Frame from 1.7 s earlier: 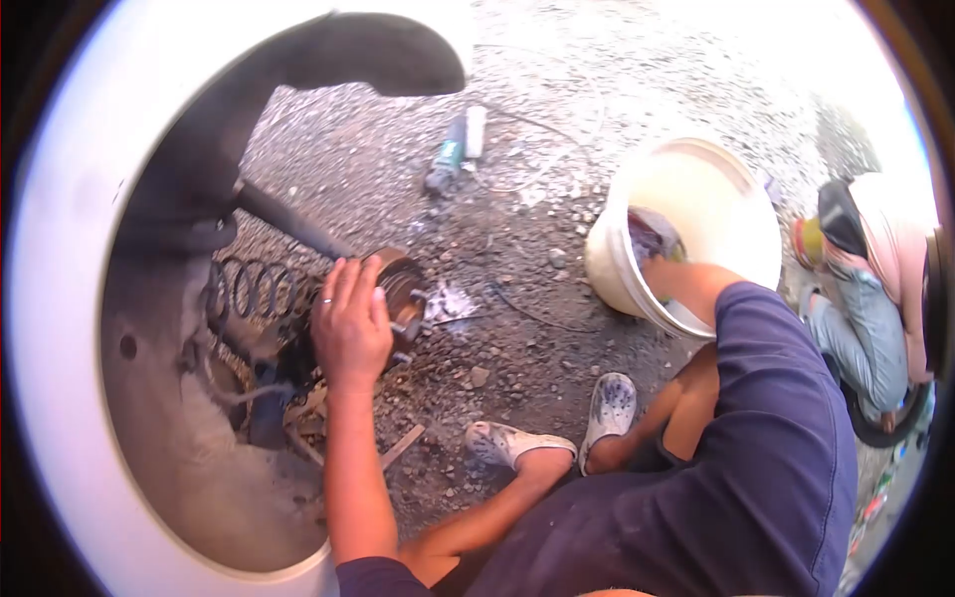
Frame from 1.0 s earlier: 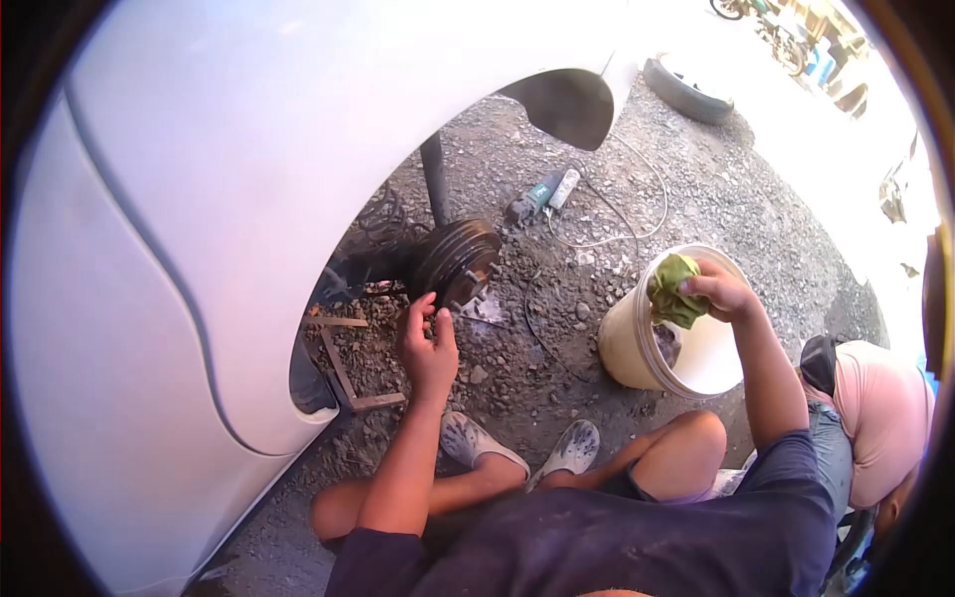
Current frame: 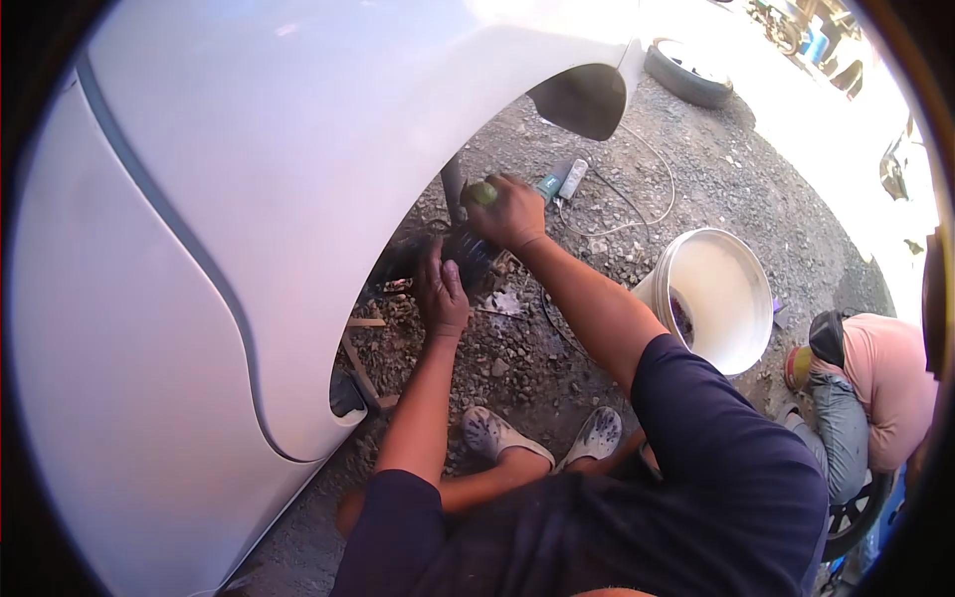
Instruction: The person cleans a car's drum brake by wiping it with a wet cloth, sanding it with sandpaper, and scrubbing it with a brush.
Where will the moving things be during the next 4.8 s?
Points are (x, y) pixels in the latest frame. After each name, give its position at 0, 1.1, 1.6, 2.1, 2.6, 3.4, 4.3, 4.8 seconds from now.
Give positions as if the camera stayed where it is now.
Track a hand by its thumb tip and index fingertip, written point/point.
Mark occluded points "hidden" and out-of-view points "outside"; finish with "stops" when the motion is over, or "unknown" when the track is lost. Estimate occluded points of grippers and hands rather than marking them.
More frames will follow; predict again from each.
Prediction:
green cloth: (480, 196) (676, 251) (666, 346) stops
scrub brush with pink bristles: hidden hidden hidden hidden (677, 355) (422, 296) (457, 223) (517, 220)
left hand: (449, 259)/(438, 236) (468, 263)/(445, 227) (493, 243)/(482, 212) (494, 236)/(486, 210) (492, 243)/(476, 207) (435, 366)/(420, 347) (425, 239)/(441, 222) (453, 234)/(455, 222)
right hand: (468, 197)/(487, 190) (667, 243)/(674, 229) (675, 319)/(676, 318) (656, 322)/(660, 303) (651, 348)/(662, 340) (412, 307)/(418, 265) (436, 239)/(457, 216) (530, 204)/(519, 224)

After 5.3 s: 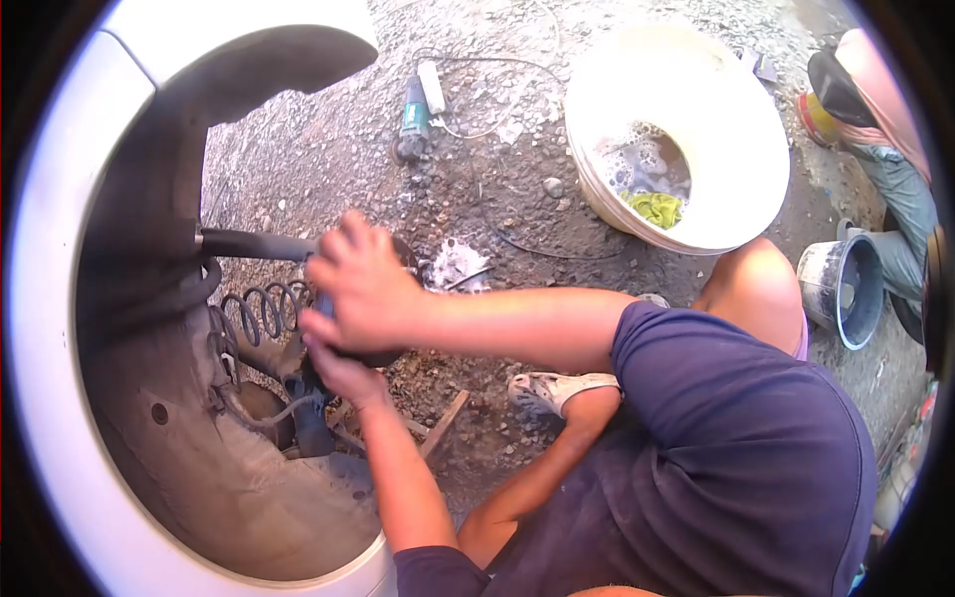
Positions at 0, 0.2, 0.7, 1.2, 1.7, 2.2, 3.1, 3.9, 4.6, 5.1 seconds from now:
scrub brush with pink bristles: (327, 291) (341, 298) (412, 250) (384, 257) (404, 279) (406, 283) (459, 140) (488, 73) (462, 193) (458, 275)
teal angle grinder: (413, 119) (413, 119) (413, 119) (413, 119) (413, 119) (413, 119) (412, 116) (452, 55) (513, 30) (513, 30)
white power strip with cord: (431, 87) (431, 87) (431, 87) (431, 87) (431, 87) (431, 87) (431, 87) (485, 48) (540, 60) (540, 60)
left hand: (303, 338)/(316, 306) (294, 342)/(313, 301) (301, 331)/(316, 298) (293, 336)/(313, 300) (297, 331)/(317, 300) (299, 331)/(317, 302) (339, 326)/(326, 318) (339, 324)/(327, 318) (341, 319)/(324, 316) (336, 312)/(315, 301)
right hand: (310, 320)/(325, 275) (334, 322)/(345, 275) (409, 221)/(394, 248) (370, 251)/(398, 240) (397, 299)/(419, 265) (392, 298)/(421, 238) (420, 146)/(401, 128) (445, 82)/(437, 71) (437, 163)/(464, 131) (454, 240)/(451, 244)

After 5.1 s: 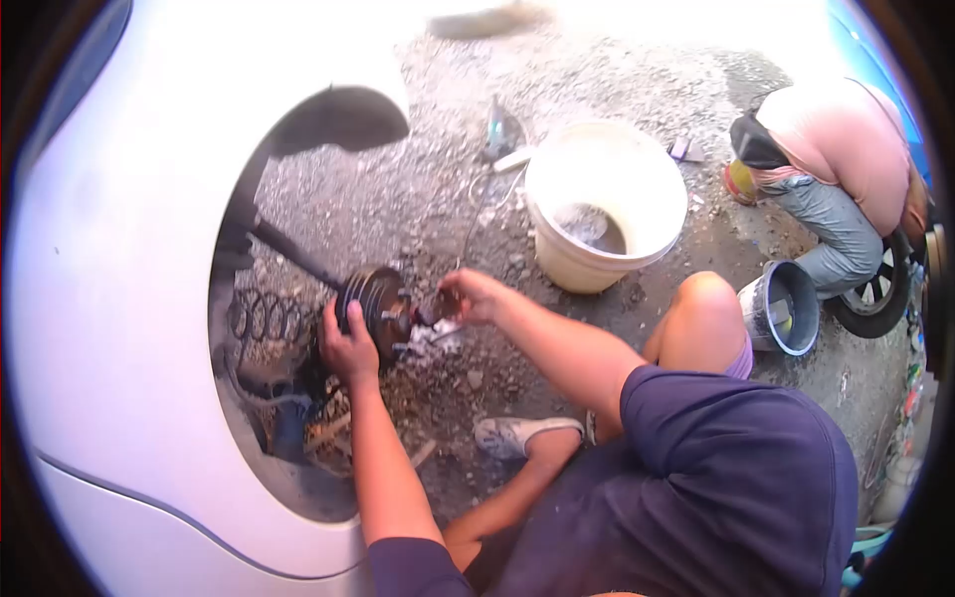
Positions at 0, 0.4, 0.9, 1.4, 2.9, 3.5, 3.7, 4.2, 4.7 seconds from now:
scrub brush with pink bristles: (442, 306) (371, 275) (396, 252) (382, 261) (404, 314) (415, 330) (439, 325) (429, 342) (415, 304)
right hand: (442, 277)/(439, 281) (366, 264)/(366, 243) (383, 242)/(386, 238) (373, 250)/(379, 242) (414, 327)/(400, 274) (426, 357)/(415, 306) (440, 343)/(449, 307) (423, 333)/(416, 330) (413, 313)/(410, 291)

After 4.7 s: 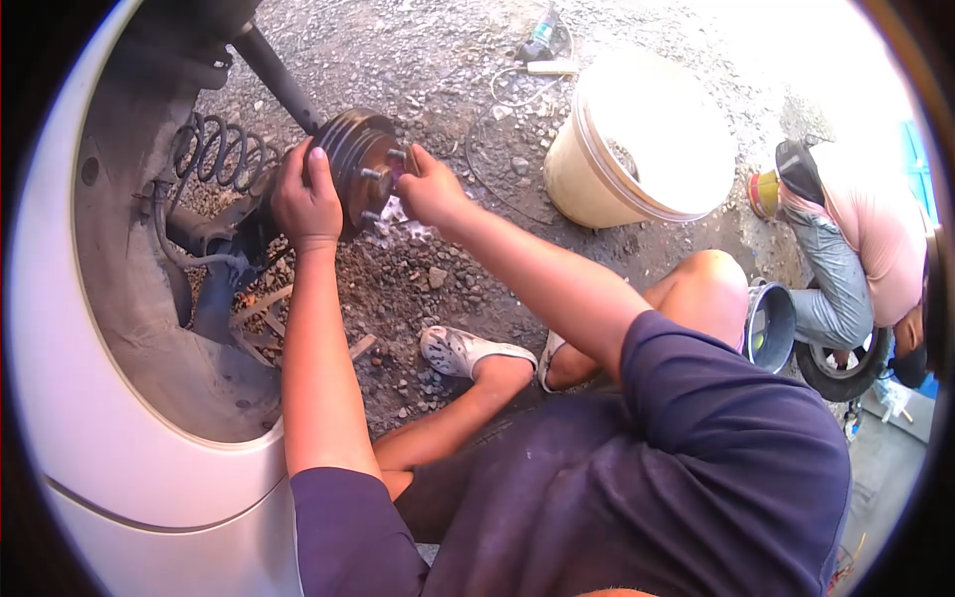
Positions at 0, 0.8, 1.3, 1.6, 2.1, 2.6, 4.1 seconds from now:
scrub brush with pink bristles: (404, 170) (383, 212) (383, 218) (381, 221) (377, 270) (367, 214) (391, 116)
right hand: (400, 180)/(403, 155) (368, 241)/(390, 207) (367, 241)/(410, 205) (367, 252)/(414, 210) (382, 302)/(398, 242) (352, 269)/(388, 199) (384, 119)/(398, 116)

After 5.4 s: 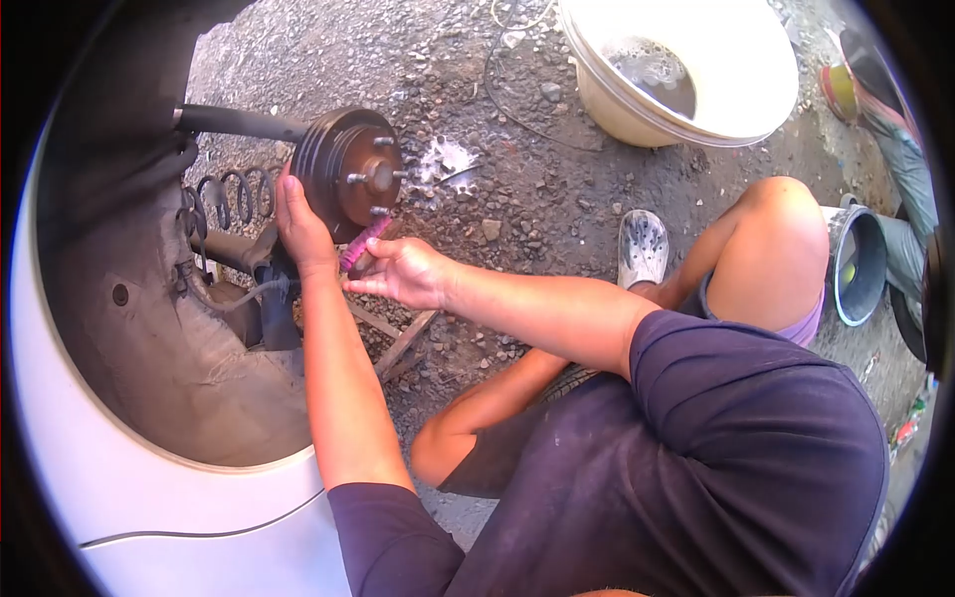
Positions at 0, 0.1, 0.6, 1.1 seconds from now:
scrub brush with pink bristles: (366, 245) (381, 234) (360, 251) (329, 214)
left hand: (284, 177)/(293, 160) (283, 178)/(293, 159) (289, 173)/(292, 158) (377, 315)/(374, 299)
right hand: (368, 235)/(350, 243) (378, 230)/(367, 227) (370, 229)/(351, 241) (325, 261)/(351, 201)

